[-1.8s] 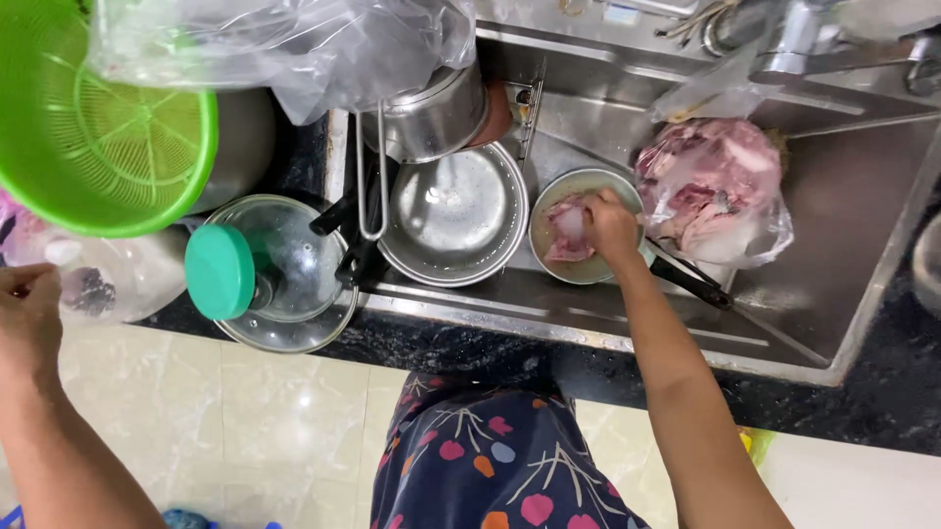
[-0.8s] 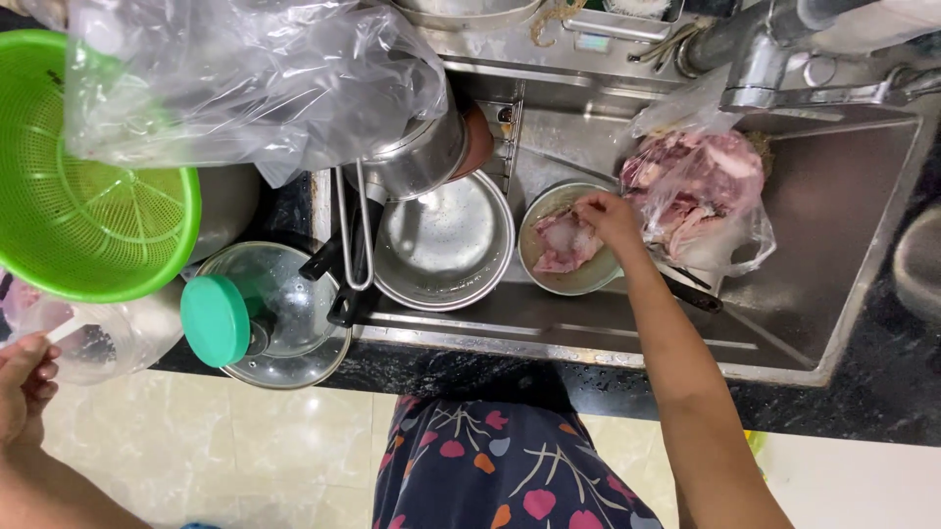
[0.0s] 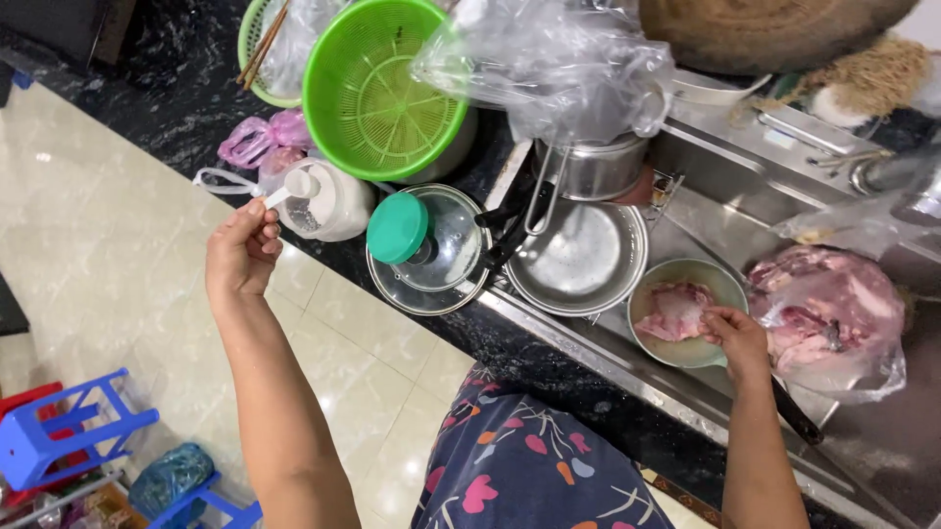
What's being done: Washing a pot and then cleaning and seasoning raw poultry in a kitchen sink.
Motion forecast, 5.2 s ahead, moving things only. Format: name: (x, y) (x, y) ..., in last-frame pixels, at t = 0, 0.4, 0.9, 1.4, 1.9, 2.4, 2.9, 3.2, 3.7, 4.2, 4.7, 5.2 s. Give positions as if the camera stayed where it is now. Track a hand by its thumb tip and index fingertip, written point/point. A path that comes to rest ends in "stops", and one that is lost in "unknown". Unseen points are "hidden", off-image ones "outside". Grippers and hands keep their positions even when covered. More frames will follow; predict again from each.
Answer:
small white plastic spoon: (291, 187) (379, 162) (701, 306) (687, 275) (291, 151) (277, 180) hidden hidden hidden hidden hidden hidden
raw poultry leg with long bone: (676, 312) (693, 327) (693, 327) (693, 327) (665, 302) (659, 307) (667, 297) (669, 295) (680, 296) (679, 305) (682, 296) (682, 296)
left hand: (257, 203)/(267, 198) (339, 189)/(345, 183) (662, 314)/(668, 306) (649, 292)/(653, 283) (283, 182)/(283, 173) (268, 210)/(272, 195) (289, 208)/(290, 185) (321, 198)/(320, 178) (356, 199)/(355, 182) (377, 203)/(379, 191) (360, 222)/(365, 207) (378, 214)/(383, 203)
right hand: (710, 316)/(707, 313) (724, 353)/(719, 348) (734, 375)/(727, 367) (711, 375)/(707, 367) (664, 305)/(676, 298) (649, 303)/(661, 298) (655, 311)/(658, 310) (666, 317)/(667, 316) (701, 315)/(681, 313) (685, 337)/(680, 334) (680, 355)/(679, 355) (733, 307)/(730, 303)

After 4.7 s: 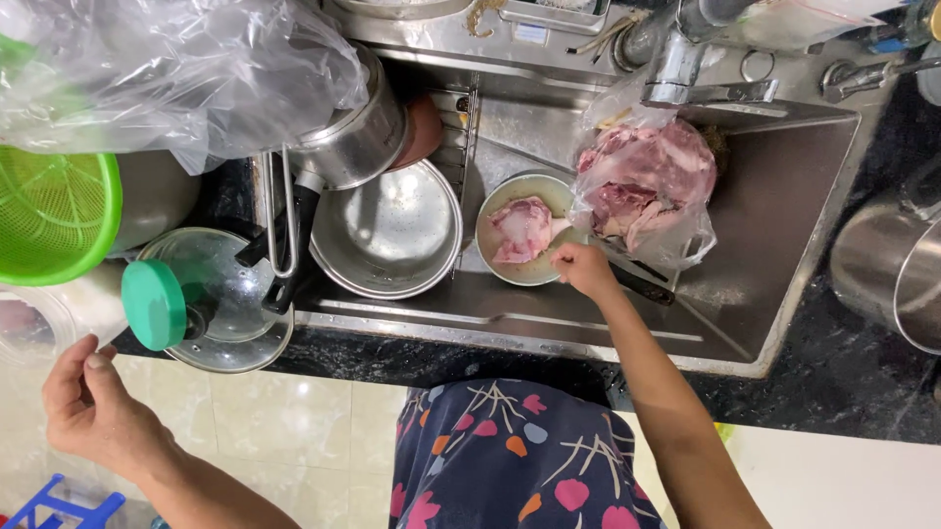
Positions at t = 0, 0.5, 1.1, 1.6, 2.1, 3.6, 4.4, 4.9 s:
raw poultry piece: hidden hidden hidden hidden hidden (564, 261) (525, 250) (525, 250)
clear plastic bag of raw poultry: (645, 182) (645, 182) (645, 182) (637, 175) (640, 169) (655, 170) (655, 165) (625, 176)
left hand: (105, 366)/(96, 346) (117, 348)/(113, 332) (143, 345)/(139, 332) (153, 326)/(151, 310) (190, 317)/(191, 304) (256, 305)/(255, 289) (275, 294)/(274, 281) (288, 287)/(286, 274)
right hand: (557, 259)/(557, 258) (565, 220)/(562, 215) (560, 128)/(561, 127) (608, 226)/(610, 217) (636, 185)/(639, 175) (595, 267)/(583, 257) (656, 170)/(666, 141) (625, 206)/(623, 198)

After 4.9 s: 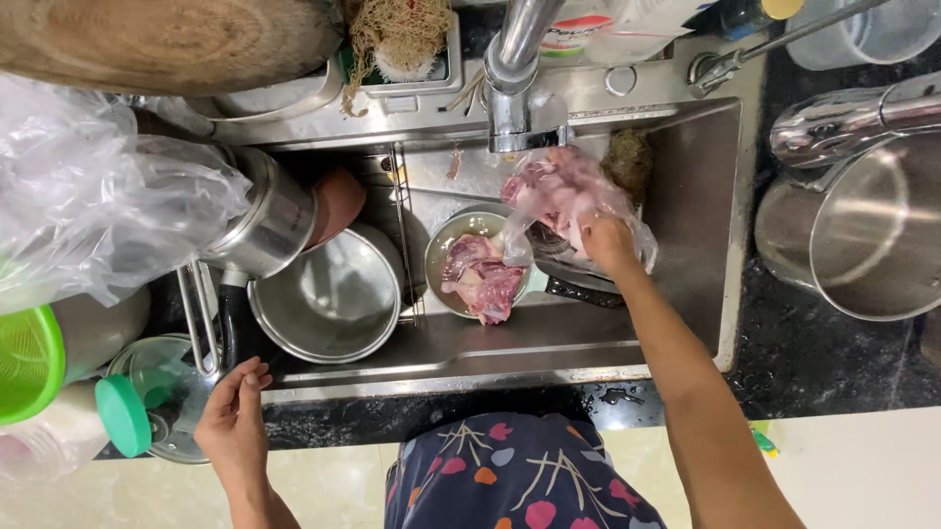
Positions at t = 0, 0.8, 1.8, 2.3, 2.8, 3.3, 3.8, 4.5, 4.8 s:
raw poultry piece: hidden hidden hidden hidden (561, 295) (464, 275) (449, 264) stops
clear plastic bag of raw poultry: (573, 203) (571, 208) (566, 202) (584, 214) (564, 211) (564, 211) (591, 206) (593, 204) (585, 211)
left hand: (252, 373)/(252, 361) (255, 375)/(255, 362) (265, 378)/(265, 366) (286, 370)/(287, 357) (288, 375)/(290, 362) (297, 380)/(298, 367) (308, 375)/(310, 360) (322, 375)/(324, 362) (331, 368)/(332, 356)
right hand: (587, 228)/(586, 219) (604, 215)/(608, 210) (566, 232)/(570, 223) (607, 217)/(611, 195) (575, 289)/(569, 262) (485, 271)/(480, 271) (633, 217)/(647, 190) (586, 240)/(610, 206) (605, 251)/(619, 220)

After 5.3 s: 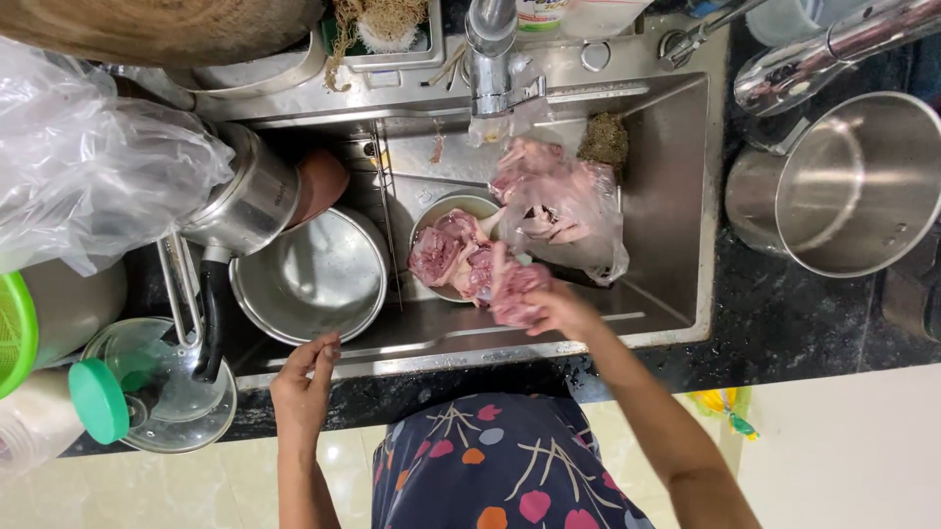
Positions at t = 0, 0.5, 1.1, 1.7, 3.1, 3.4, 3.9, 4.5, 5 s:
raw poultry leg with long bone: (469, 229) (469, 229) (469, 229) (469, 229) (473, 233) (472, 234) (469, 242) (467, 240) (446, 248)
raw poultry piece: (516, 291) (478, 272) (478, 272) (478, 272) (478, 272) (478, 272) (478, 272) (490, 276) (487, 277)
clear plastic bag of raw poultry: (559, 201) (559, 201) (567, 183) (598, 141) (561, 159) stops
left hand: (330, 348)/(331, 336) (329, 356)/(329, 345) (330, 352)/(332, 340) (332, 348)/(335, 334) (465, 293)/(441, 273) (453, 284)/(435, 262) (452, 280)/(445, 264) (478, 285)/(462, 286) (451, 286)/(453, 285)
right hand: (528, 294)/(523, 284) (543, 297)/(549, 266) (559, 220)/(563, 218) (692, 112)/(695, 113) (507, 238)/(508, 235) (518, 247)/(520, 248) (465, 305)/(464, 300) (503, 281)/(511, 265) (500, 280)/(513, 269)

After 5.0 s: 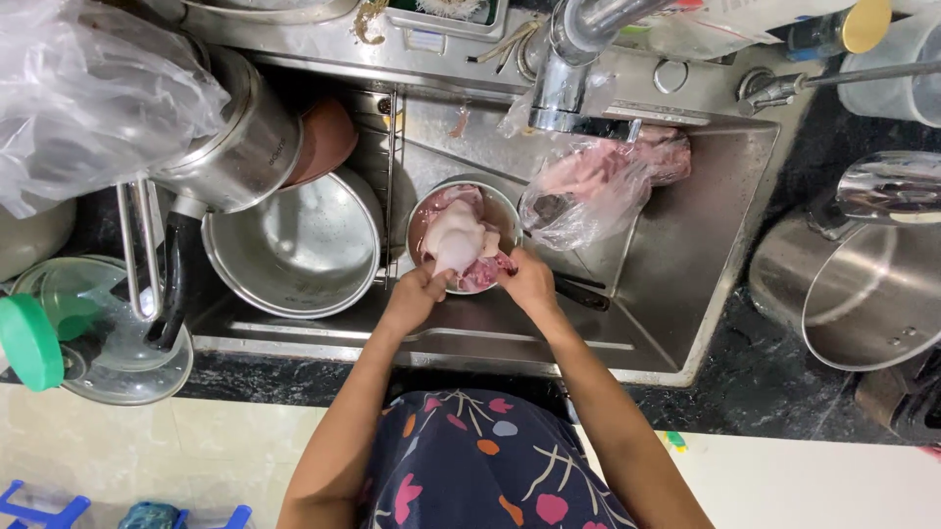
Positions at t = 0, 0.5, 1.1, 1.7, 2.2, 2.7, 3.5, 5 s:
raw poultry leg with long bone: (453, 238) (428, 233) (442, 229) (466, 240) (469, 252) (472, 243) (477, 238) (489, 278)
raw poultry piece: (487, 269) (469, 261) (474, 262) (489, 277) stops
left hand: (448, 273)/(450, 271) (419, 258)/(428, 276) (443, 255)/(430, 244) (467, 272)/(464, 286) (477, 283)/(497, 292) (479, 289)/(470, 275) (495, 270)/(493, 266) (458, 299)/(485, 269)
right hand: (498, 270)/(513, 262) (490, 256)/(492, 218) (492, 255)/(505, 237) (487, 225)/(487, 206) (487, 228)/(483, 216) (510, 213)/(507, 199) (505, 235)/(511, 198) (537, 234)/(541, 195)

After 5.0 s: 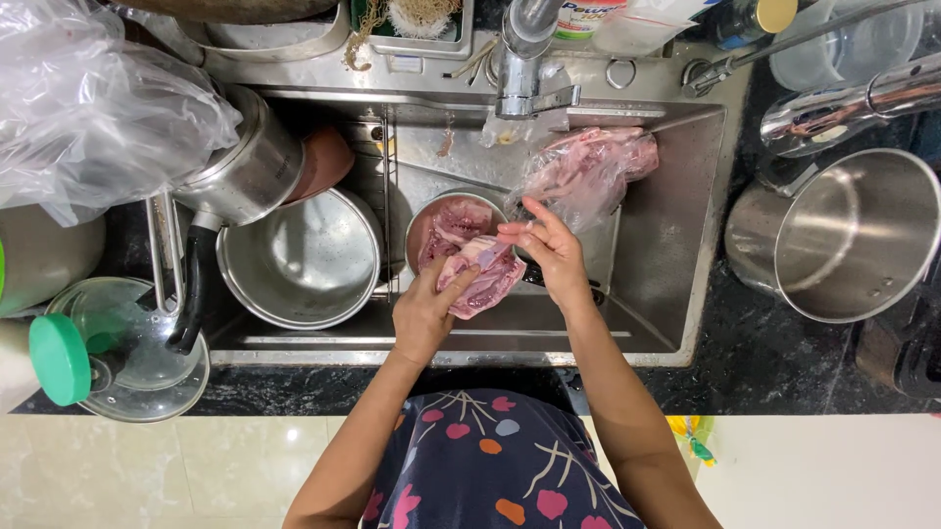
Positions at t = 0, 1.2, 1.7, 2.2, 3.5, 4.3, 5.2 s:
raw poultry leg with long bone: (481, 275) (496, 279) (476, 251) (466, 264) (429, 253) (429, 264) (424, 261)
left hand: (454, 302)/(477, 267) (461, 295)/(477, 279) (472, 289)/(461, 255) (483, 298)/(484, 286) (443, 291)/(439, 288) (433, 269)/(427, 295) (423, 301)/(405, 287)
right hand: (523, 235)/(525, 200) (515, 237)/(506, 240) (515, 247)/(507, 216) (448, 234)/(446, 213) (431, 286)/(417, 273) (493, 246)/(491, 247) (492, 265)/(492, 261)

